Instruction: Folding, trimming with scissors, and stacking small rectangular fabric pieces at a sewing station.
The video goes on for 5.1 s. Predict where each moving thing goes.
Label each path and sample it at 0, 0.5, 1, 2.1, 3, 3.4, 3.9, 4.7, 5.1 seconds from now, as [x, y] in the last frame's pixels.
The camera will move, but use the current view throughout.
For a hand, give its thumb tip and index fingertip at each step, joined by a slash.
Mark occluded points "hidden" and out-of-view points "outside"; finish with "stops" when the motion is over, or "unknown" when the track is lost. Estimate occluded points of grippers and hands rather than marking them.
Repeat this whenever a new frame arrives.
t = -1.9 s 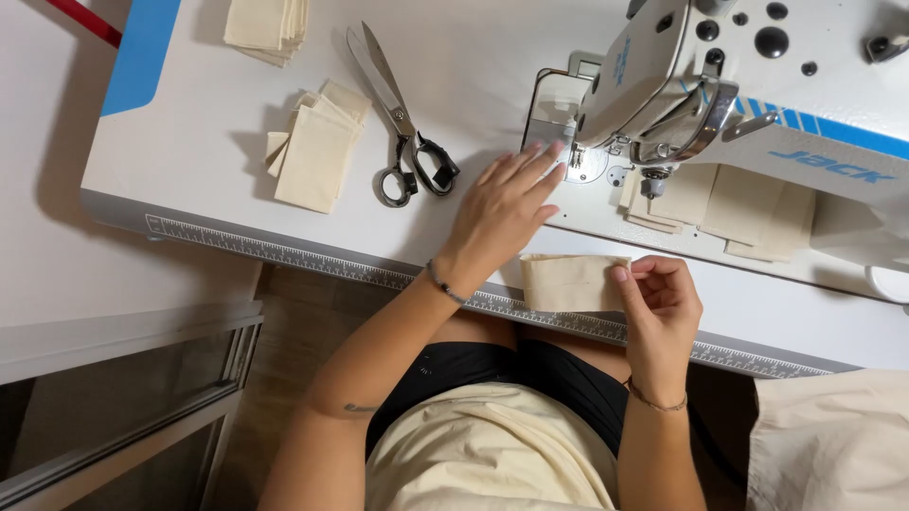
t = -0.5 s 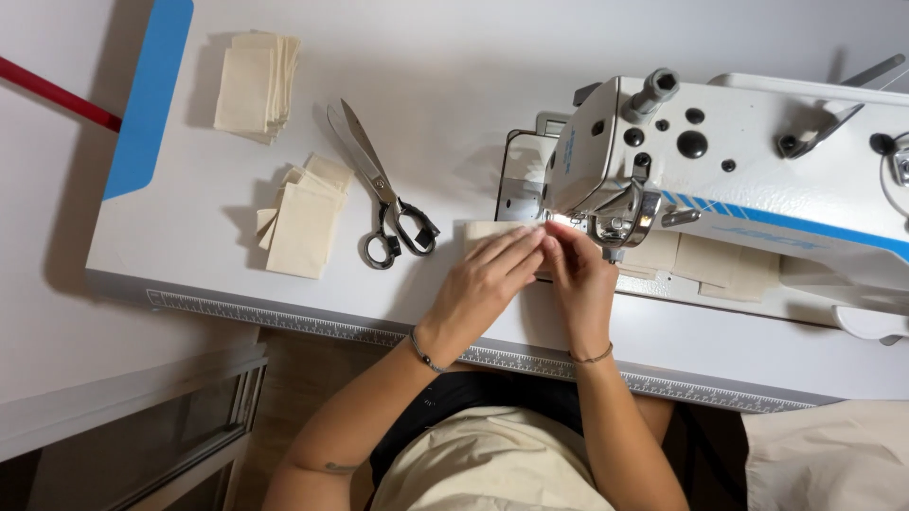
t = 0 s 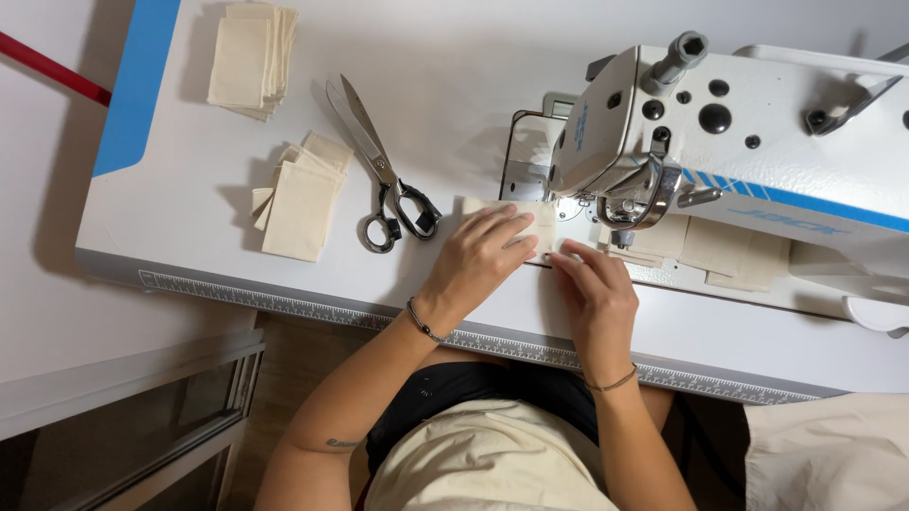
cream folded fabric piece: [508, 227] [508, 224] [510, 219] [509, 208] [513, 208] [514, 207] [512, 205] [511, 199] [510, 194]
left hand: [530, 249]/[531, 239] [535, 240]/[533, 242] [548, 244]/[545, 232] [547, 229]/[554, 225] [543, 227]/[541, 224] [530, 232]/[537, 226] [541, 235]/[550, 225] [546, 226]/[547, 213] [541, 230]/[549, 202]
right hand: [559, 264]/[555, 256] [558, 275]/[551, 257] [549, 272]/[545, 260] [553, 271]/[547, 242] [554, 274]/[546, 244] [561, 269]/[558, 231] [557, 272]/[547, 243] [543, 271]/[549, 245] [763, 304]/[816, 296]

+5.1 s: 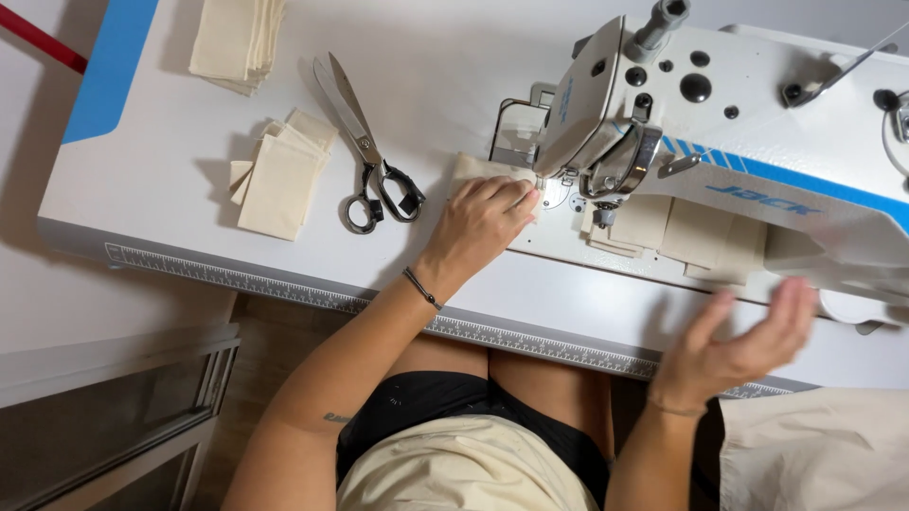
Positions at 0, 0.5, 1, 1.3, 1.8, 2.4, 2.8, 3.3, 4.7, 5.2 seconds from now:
cream folded fabric piece: [496, 182] [493, 184] [493, 189] [493, 189] [494, 181] [497, 168] [498, 162] [498, 154] [495, 162] [497, 163]
left hand: [526, 220]/[535, 191] [526, 218]/[532, 192] [528, 219]/[531, 201] [528, 221]/[531, 202] [520, 215]/[531, 205] [521, 202]/[525, 202] [513, 202]/[532, 197] [518, 190]/[526, 185] [513, 196]/[516, 197] [513, 192]/[517, 198]
right hand: [741, 292]/[792, 283] [763, 311]/[786, 302] [761, 310]/[788, 300] [749, 304]/[837, 305] [743, 300]/[842, 305] [743, 300]/[840, 304] [747, 301]/[839, 304] [747, 301]/[836, 302] [771, 316]/[787, 303] [751, 302]/[840, 306]

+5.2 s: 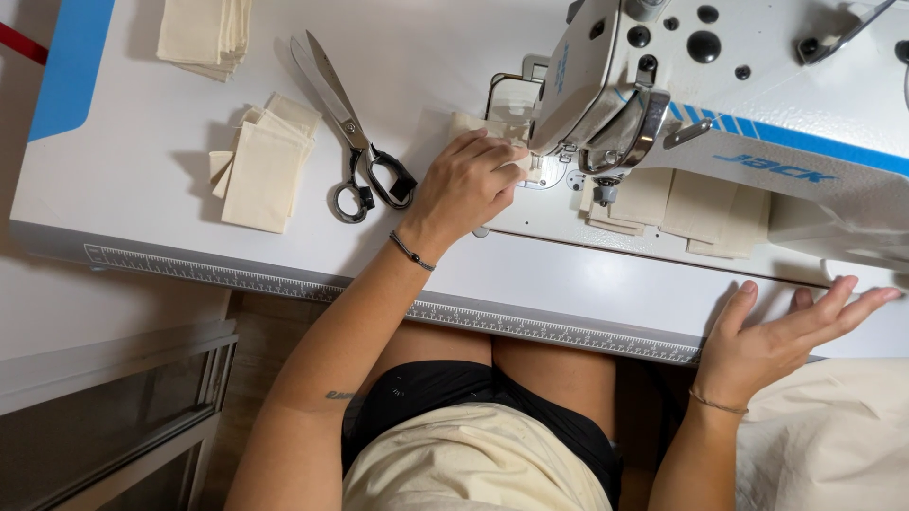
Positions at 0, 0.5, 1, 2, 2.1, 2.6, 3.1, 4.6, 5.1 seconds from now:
cream folded fabric piece: [493, 142] [493, 134] [495, 124] [495, 124] [495, 124] [503, 113] [442, 186] [445, 206] [486, 257]
black-handled metal scissors: [354, 135] [354, 135] [354, 135] [457, 315] [475, 317] [543, 373] [579, 286] [545, 249] [478, 242]
left hand: [511, 173]/[515, 179] [517, 169]/[523, 161] [459, 122]/[450, 110] [469, 328]/[468, 321] [480, 332]/[481, 323] [532, 108]/[501, 78] [454, 169]/[460, 171] [460, 200]/[466, 190] [495, 259]/[466, 257]
right hand: [760, 276]/[853, 277] [757, 275]/[857, 279] [756, 279]/[862, 286] [487, 371]/[494, 349] [491, 375]/[497, 338] [538, 423]/[519, 407] [576, 316]/[581, 347] [536, 271]/[543, 308] [537, 267]/[537, 249]

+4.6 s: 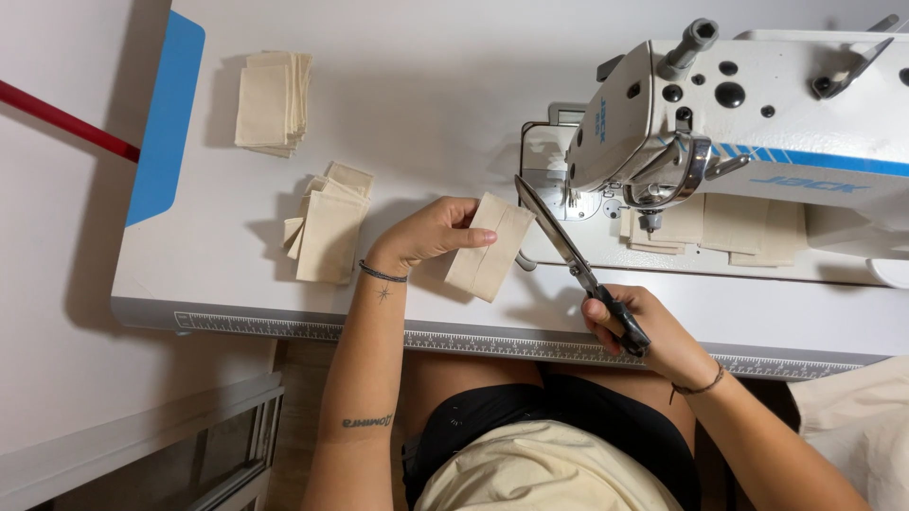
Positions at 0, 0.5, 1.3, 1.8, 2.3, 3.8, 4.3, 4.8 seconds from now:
cream folded fabric piece: [489, 247] [539, 290] [645, 363] [618, 360] [540, 359] [544, 332] [547, 326] [546, 315]
black-handled metal scissors: [585, 277] [521, 277] [540, 294] [540, 294] [536, 291] [624, 335] [676, 344] [671, 373]
left hand: [500, 240]/[503, 230] [544, 292]/[517, 292] [594, 368]/[584, 312] [566, 329]/[576, 341] [512, 288]/[524, 303] [522, 283]/[529, 297] [562, 315]/[565, 277] [552, 296]/[549, 301]
right hand: [578, 298]/[588, 332] [579, 294]/[577, 277] [652, 386]/[663, 344] [630, 364]/[630, 334] [587, 311]/[585, 288] [651, 345]/[674, 339] [680, 360]/[711, 353] [716, 386]/[716, 382]

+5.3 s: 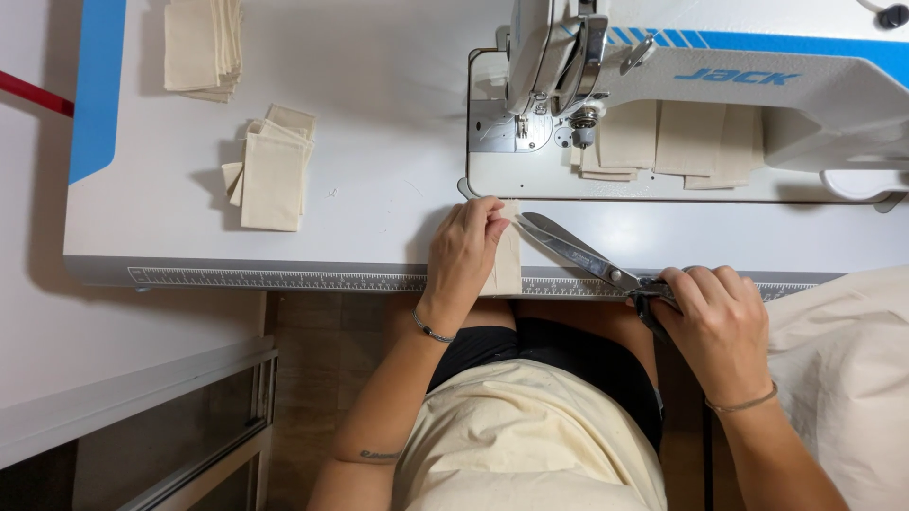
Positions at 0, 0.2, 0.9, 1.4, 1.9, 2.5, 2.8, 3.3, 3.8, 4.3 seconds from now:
cream folded fabric piece: [500, 248] [498, 251] [500, 250] [493, 244] [493, 244] [547, 240] [538, 242] [564, 270] [563, 283] [548, 301]
black-handled metal scissors: [618, 275] [613, 267] [606, 257] [617, 245] [739, 231] [735, 224] stops
left hand: [506, 219]/[496, 209] [495, 219]/[494, 205] [493, 224]/[496, 216] [485, 219]/[486, 209] [322, 249]/[264, 222] [527, 257]/[527, 247] [541, 263]/[531, 263] [547, 286]/[538, 294] [547, 278]/[550, 270] [535, 275]/[544, 262]
right hand: [658, 284]/[670, 285] [666, 277]/[670, 274] [656, 263]/[663, 267] [663, 265]/[665, 245] [784, 247]/[789, 217] [530, 287]/[580, 231] [526, 274]/[550, 230] [568, 274]/[577, 276] [583, 277]/[597, 264] [566, 291]/[562, 285]

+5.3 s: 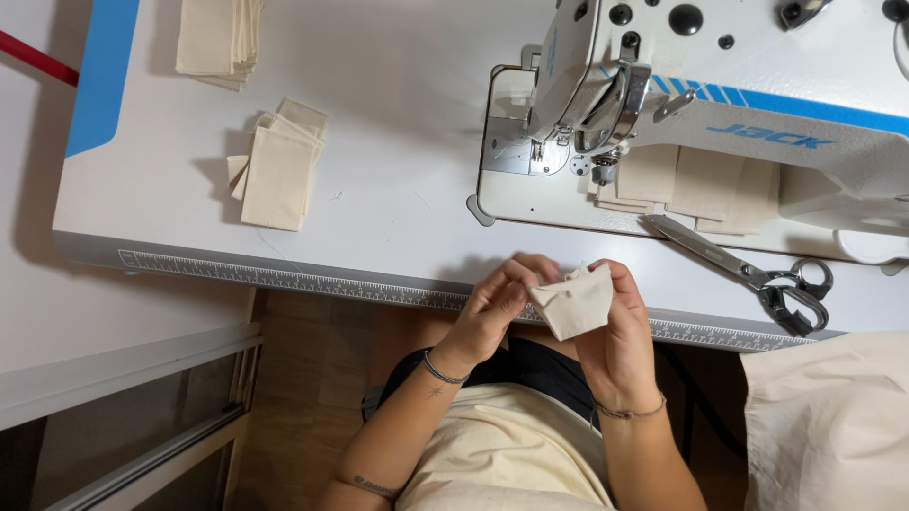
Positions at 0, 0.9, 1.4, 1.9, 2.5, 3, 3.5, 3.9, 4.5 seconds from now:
cream folded fabric piece: [572, 302] [549, 301] [545, 266] [541, 280] [530, 286] [545, 302] [564, 299] [549, 283] [495, 192]
left hand: [526, 286]/[532, 295] [545, 288]/[500, 280] [531, 259]/[518, 228] [575, 287]/[529, 204] [536, 258]/[531, 256] [561, 316]/[553, 301] [556, 290]/[564, 284] [542, 295]/[534, 281] [521, 202]/[535, 181]
right hand: [596, 280]/[595, 270] [582, 312]/[597, 315] [602, 254]/[599, 249] [587, 258]/[587, 256] [575, 282]/[571, 281] [561, 304]/[577, 295] [579, 296]/[592, 289] [588, 268]/[593, 265] [534, 195]/[534, 189]

